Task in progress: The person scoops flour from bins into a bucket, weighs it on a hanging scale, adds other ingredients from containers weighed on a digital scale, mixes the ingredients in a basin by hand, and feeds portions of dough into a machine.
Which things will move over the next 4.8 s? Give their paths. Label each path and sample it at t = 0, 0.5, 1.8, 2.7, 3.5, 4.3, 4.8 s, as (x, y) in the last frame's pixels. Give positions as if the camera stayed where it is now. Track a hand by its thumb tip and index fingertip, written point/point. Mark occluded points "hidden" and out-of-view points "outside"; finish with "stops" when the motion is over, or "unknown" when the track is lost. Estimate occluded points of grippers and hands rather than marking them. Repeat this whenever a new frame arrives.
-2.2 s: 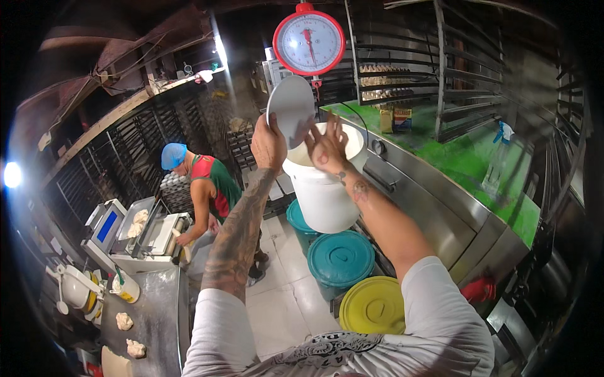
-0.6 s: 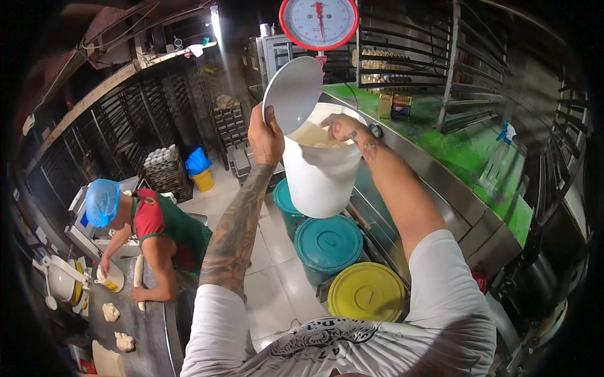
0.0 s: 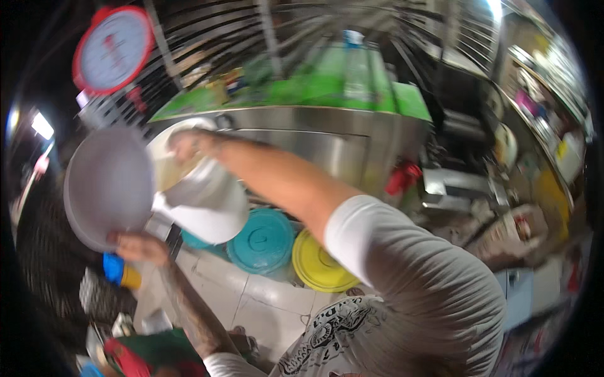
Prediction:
white plastic bowl: (110, 188) (260, 228) (518, 320) hidden hidden hidden hidden
left hand: (114, 240)/(122, 231) (248, 253)/(237, 253) (512, 288)/(505, 294) (519, 351)/(515, 355) unknown
right hand: (172, 166)/(174, 157) (329, 222)/(328, 219) (498, 334)/(492, 334) unknown

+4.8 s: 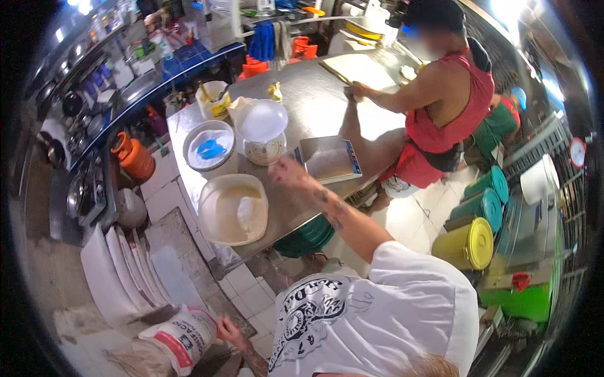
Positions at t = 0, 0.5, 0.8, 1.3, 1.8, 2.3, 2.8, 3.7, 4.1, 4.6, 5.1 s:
lump of dough: hidden hidden hidden hidden hidden hidden (432, 103) (434, 104) (454, 96) (467, 104) (483, 122)
left hand: (228, 324)/(227, 319) (331, 236)/(334, 225) (406, 219)/(405, 215) (479, 265)/(473, 272) (500, 286)/(489, 300) (455, 232)/(450, 232) (454, 147)/(452, 143) (436, 107)/(430, 104) (411, 91)/(400, 91) (413, 89)/(405, 82) (410, 84)/(404, 83)
right hand: (267, 167)/(264, 164) (412, 244)/(414, 239) (456, 290)/(456, 290) (461, 307)/(464, 308) (471, 300)/(469, 306) (460, 281)/(455, 284) (476, 257)/(475, 257) (457, 119)/(450, 116) (454, 97)/(446, 97) (469, 105)/(460, 108) (488, 125)/(479, 125)

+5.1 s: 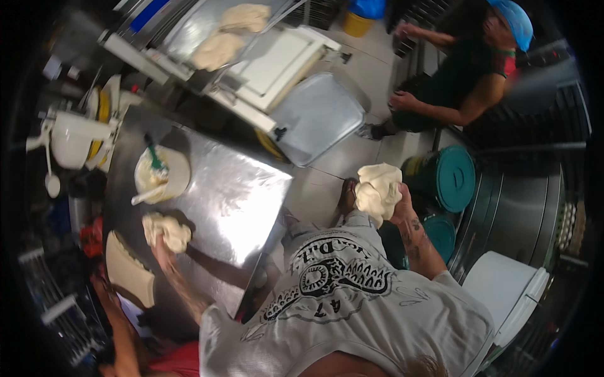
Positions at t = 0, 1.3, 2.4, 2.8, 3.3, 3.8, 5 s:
lump of dough: (378, 191) (423, 51) outside outside outside outside hidden
lump of dough: (174, 236) (283, 156) (360, 2) outside outside outside outside
lump of dough: (155, 226) (294, 118) outside outside outside outside outside
left hand: (160, 230)/(157, 222) (271, 160)/(261, 134) (362, 9)/outside outside outside outside outside
right hand: (400, 184)/(374, 179) (434, 57)/(412, 48) outside outside outside outside outside

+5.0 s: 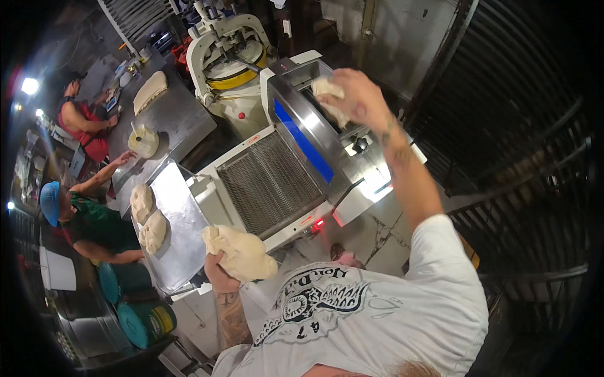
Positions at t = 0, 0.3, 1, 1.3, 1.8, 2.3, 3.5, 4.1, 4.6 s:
lump of dough: (240, 254) (292, 214) (336, 83) hidden hidden hidden hidden hidden hidden
lump of dough: (329, 99) (330, 113) hidden hidden hidden hidden hidden hidden hidden
lump of dough: (142, 203) (142, 203) (142, 203) (142, 203) (142, 203) (127, 208) (305, 111) hidden hidden
oblong lump of dough: (153, 231) (153, 231) (153, 231) (153, 231) (154, 231) (150, 229) (205, 198) (285, 90) (298, 130)
left hand: (216, 250)/(221, 229) (282, 207)/(268, 187) (231, 271)/(227, 259) (182, 278)/(173, 270) (171, 232)/(160, 224) (155, 224)/(156, 222) (198, 212)/(203, 193) (167, 271)/(172, 246) (129, 323)/(68, 276)
right hand: (325, 103)/(329, 74) (303, 230)/(293, 183) (332, 79)/(340, 60) (301, 112)/(302, 101) (150, 191)/(160, 177) (130, 201)/(127, 187) (273, 156)/(272, 132) (323, 88)/(343, 51) (382, 213)/(382, 204)

